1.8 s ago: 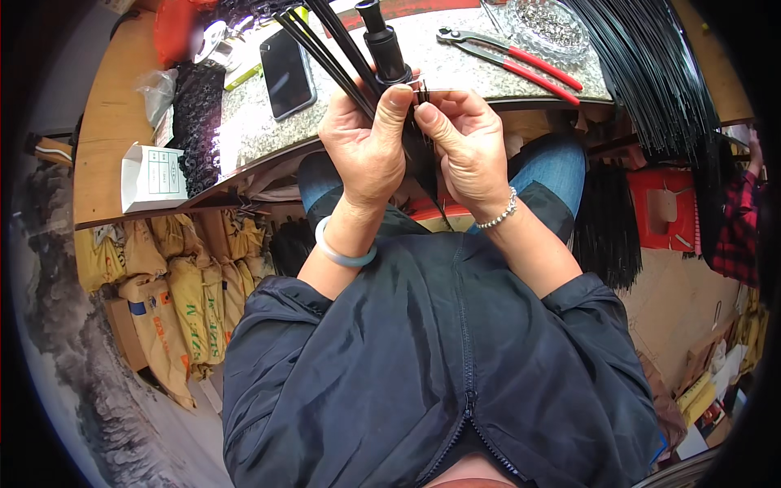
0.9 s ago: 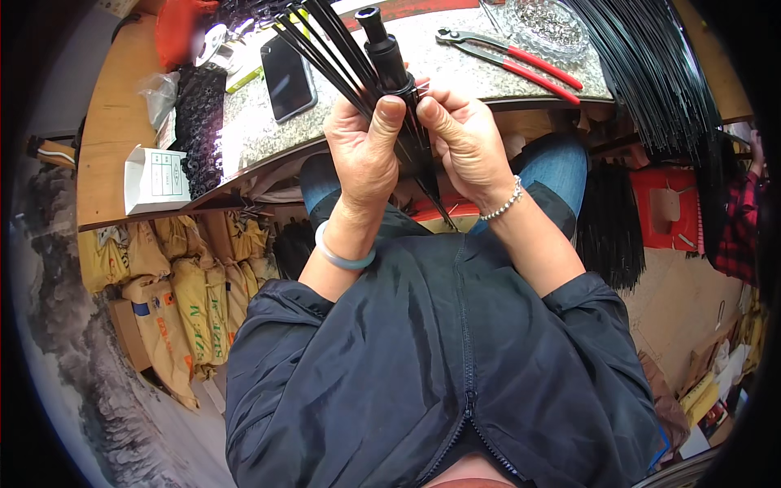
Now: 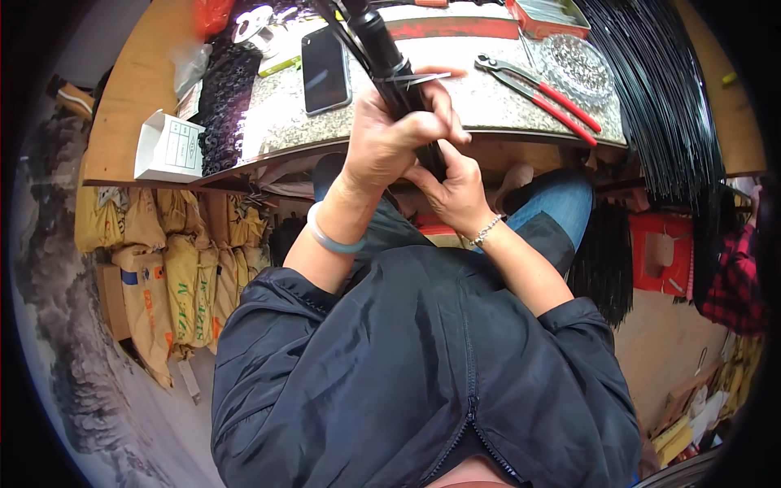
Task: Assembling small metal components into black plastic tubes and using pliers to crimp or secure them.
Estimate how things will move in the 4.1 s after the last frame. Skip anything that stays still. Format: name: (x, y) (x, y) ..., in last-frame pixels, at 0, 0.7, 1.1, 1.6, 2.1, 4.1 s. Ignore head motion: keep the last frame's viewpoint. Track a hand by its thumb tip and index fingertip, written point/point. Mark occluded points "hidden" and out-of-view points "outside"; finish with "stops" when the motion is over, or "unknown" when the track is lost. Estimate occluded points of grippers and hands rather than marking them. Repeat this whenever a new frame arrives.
black umbrella rib bundle with plastic tube: (398, 85) (417, 116) (410, 108) (389, 96) (378, 89) (405, 113)
red-handled pliers: (537, 93) (537, 93) (537, 93) (532, 88) (538, 104) (495, 198)
left hand: (429, 100)/(458, 72) (469, 116)/(476, 114) (465, 98)/(471, 88) (443, 87)/(454, 73) (424, 76)/(432, 62) (456, 112)/(466, 92)
right hand: (399, 175)/(414, 156) (449, 137)/(459, 118) (469, 130)/(476, 134) (557, 110)/(575, 113) (551, 157)/(558, 131) (527, 271)/(501, 221)

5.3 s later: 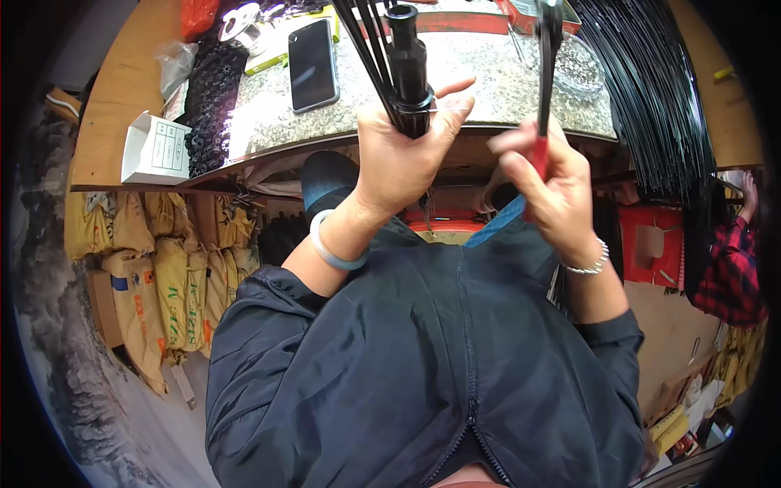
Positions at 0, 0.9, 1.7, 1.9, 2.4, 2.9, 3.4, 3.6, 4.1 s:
black umbrella rib bundle with plastic tube: (411, 106) (384, 103) (403, 118) (336, 71) (383, 112) (385, 108) (404, 111) (416, 118) (366, 95)
red-handled pliers: (544, 91) (542, 124) (492, 190) (439, 230) (472, 181) (465, 180) (540, 77) (496, 59) (514, 126)
left hand: (459, 105)/(455, 101) (434, 89)/(447, 76) (449, 94)/(461, 95) (401, 58)/(421, 58) (426, 87)/(434, 70) (437, 81)/(444, 71) (447, 87)/(446, 75) (456, 105)/(463, 91) (410, 72)/(415, 64)
right hand: (501, 162)/(502, 146) (541, 188)/(524, 193) (525, 236)/(522, 257) (464, 273)/(475, 270) (502, 233)/(479, 231) (477, 237)/(474, 235) (454, 181)/(480, 120) (443, 145)/(456, 97) (542, 169)/(540, 141)

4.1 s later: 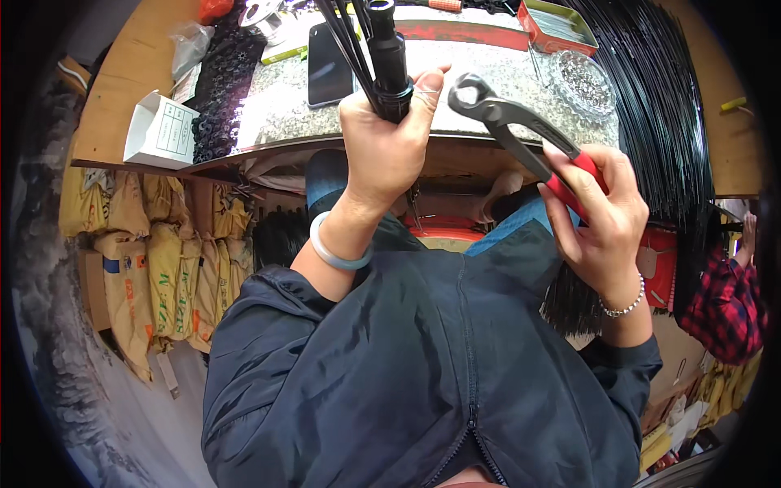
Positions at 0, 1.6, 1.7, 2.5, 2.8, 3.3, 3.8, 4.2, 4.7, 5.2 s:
black umbrella rib bundle with plastic tube: (392, 98) (419, 121) (419, 122) (427, 124) (440, 126) (407, 114) (422, 115) (456, 137) (435, 134) (432, 132)
red-handled pliers: (532, 144) (505, 210) (503, 210) (505, 183) (508, 184) (563, 72) (569, 60) (622, 90) (520, 220) (441, 254)
left hand: (438, 80)/(443, 73) (474, 102)/(481, 91) (475, 103)/(482, 91) (478, 114)/(484, 99) (479, 119)/(489, 105) (464, 103)/(472, 90) (477, 106)/(483, 87) (509, 127)/(513, 99) (490, 119)/(493, 95) (470, 133)/(494, 91)
right hand: (554, 188)/(556, 161) (529, 288)/(509, 239) (528, 302)/(501, 246) (520, 229)/(507, 171) (507, 219)/(515, 229) (589, 96)/(592, 89) (601, 90)/(596, 77) (571, 98)/(550, 105) (505, 135)/(516, 125) (462, 147)/(477, 131)

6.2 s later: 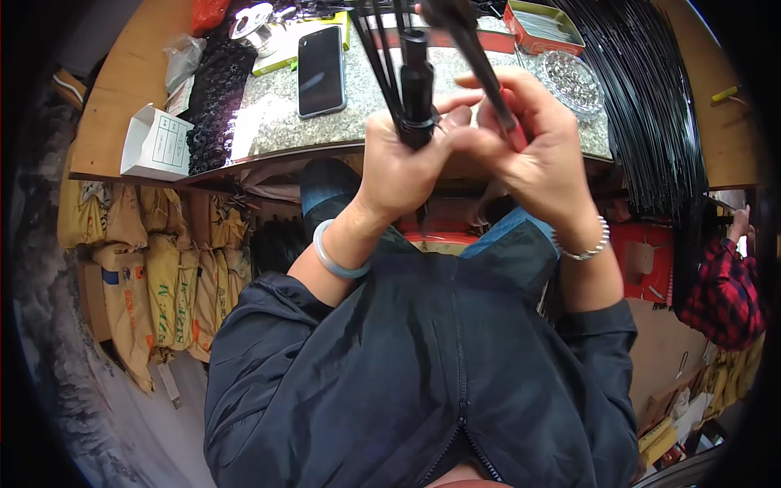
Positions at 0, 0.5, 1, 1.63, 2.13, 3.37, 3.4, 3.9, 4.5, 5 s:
black umbrella rib bundle with plastic tube: (416, 123) (401, 115) (410, 122) (406, 117) (372, 101) (472, 192) (469, 191) (475, 193) (459, 210) (476, 173)
red-handled pliers: (481, 71) (494, 159) (502, 164) (499, 163) (518, 129) (507, 106) stops
round black plastic notched cap: hidden hidden hidden hidden hidden hidden hidden hidden (199, 149) (187, 117)
left hand: (461, 121)/(467, 101) (446, 99)/(454, 85) (449, 106)/(460, 110) (455, 100)/(464, 91) (429, 91)/(444, 68) (502, 130)/(511, 85) (504, 122)/(514, 83) (525, 145)/(528, 112) (206, 145)/(193, 138) (195, 116)/(189, 107)
right hand: (467, 128)/(466, 90) (521, 212)/(500, 179) (529, 207)/(520, 206) (524, 205)/(516, 203) (537, 175)/(534, 160) (432, 206)/(445, 207) (429, 209)/(442, 203) (603, 102)/(543, 73) (635, 148)/(604, 121) (507, 111)/(515, 102)

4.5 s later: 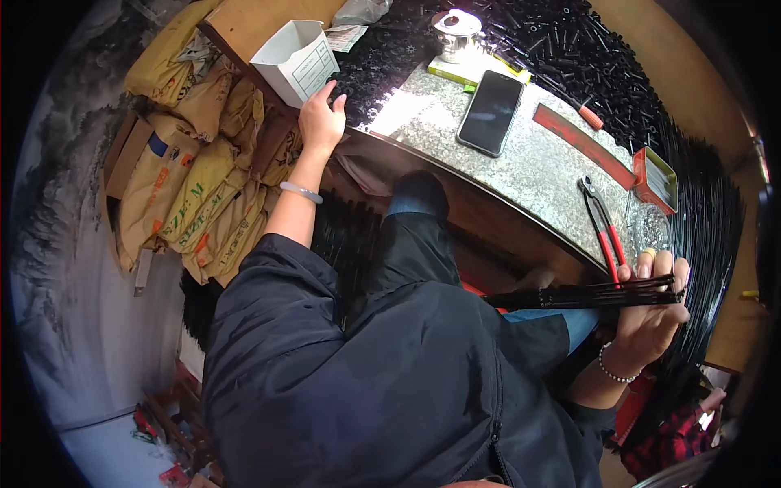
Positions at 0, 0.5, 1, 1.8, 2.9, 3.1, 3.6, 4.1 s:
black umbrella rib bundle with plastic tube: (561, 296) (589, 279) (591, 283) (591, 286) (610, 303) (608, 304) (605, 296) (601, 296)
round black plastic notched cap: (336, 94) (350, 61) (680, 196) (672, 219) (661, 256) (659, 252) (657, 230) (642, 225)
left hand: (344, 96)/(335, 81) (358, 64)/(356, 53) (675, 176)/(689, 177) (664, 211)/(679, 201) (646, 264)/(663, 239) (645, 260)/(660, 232) (656, 244)/(675, 175) (640, 245)/(662, 221)
right hand: (684, 316)/(673, 289) (628, 251)/(632, 246) (626, 257)/(617, 246) (614, 252)/(610, 241) (627, 275)/(620, 269) (630, 277)/(618, 266) (630, 264)/(620, 265) (618, 268)/(619, 261)

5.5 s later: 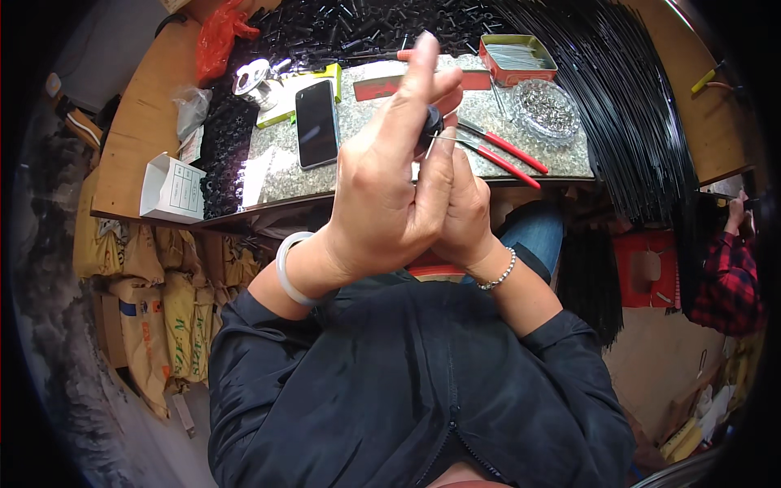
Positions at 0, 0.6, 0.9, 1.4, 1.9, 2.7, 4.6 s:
black umbrella rib bundle with plastic tube: (423, 149) (410, 180) (352, 162) (358, 151) (368, 146) (394, 181) (403, 175)
red-handled pliers: (486, 145) (486, 145) (472, 139) (488, 158) (471, 155) (476, 237) (539, 102)
round black plastic notched cap: (432, 123) (412, 163) (348, 144) (356, 133) (365, 127) (395, 162) (405, 158)
left hand: (443, 131)/(429, 46) (442, 144)/(447, 118) (384, 124)/(403, 119) (380, 111)/(399, 104) (390, 109)/(409, 103) (430, 140)/(450, 135) (435, 143)/(450, 137)
right hand: (418, 171)/(428, 148) (417, 195)/(444, 141) (494, 159)/(505, 152) (521, 198)/(519, 167) (519, 201)/(531, 176) (508, 328)/(480, 280) (565, 117)/(568, 113)

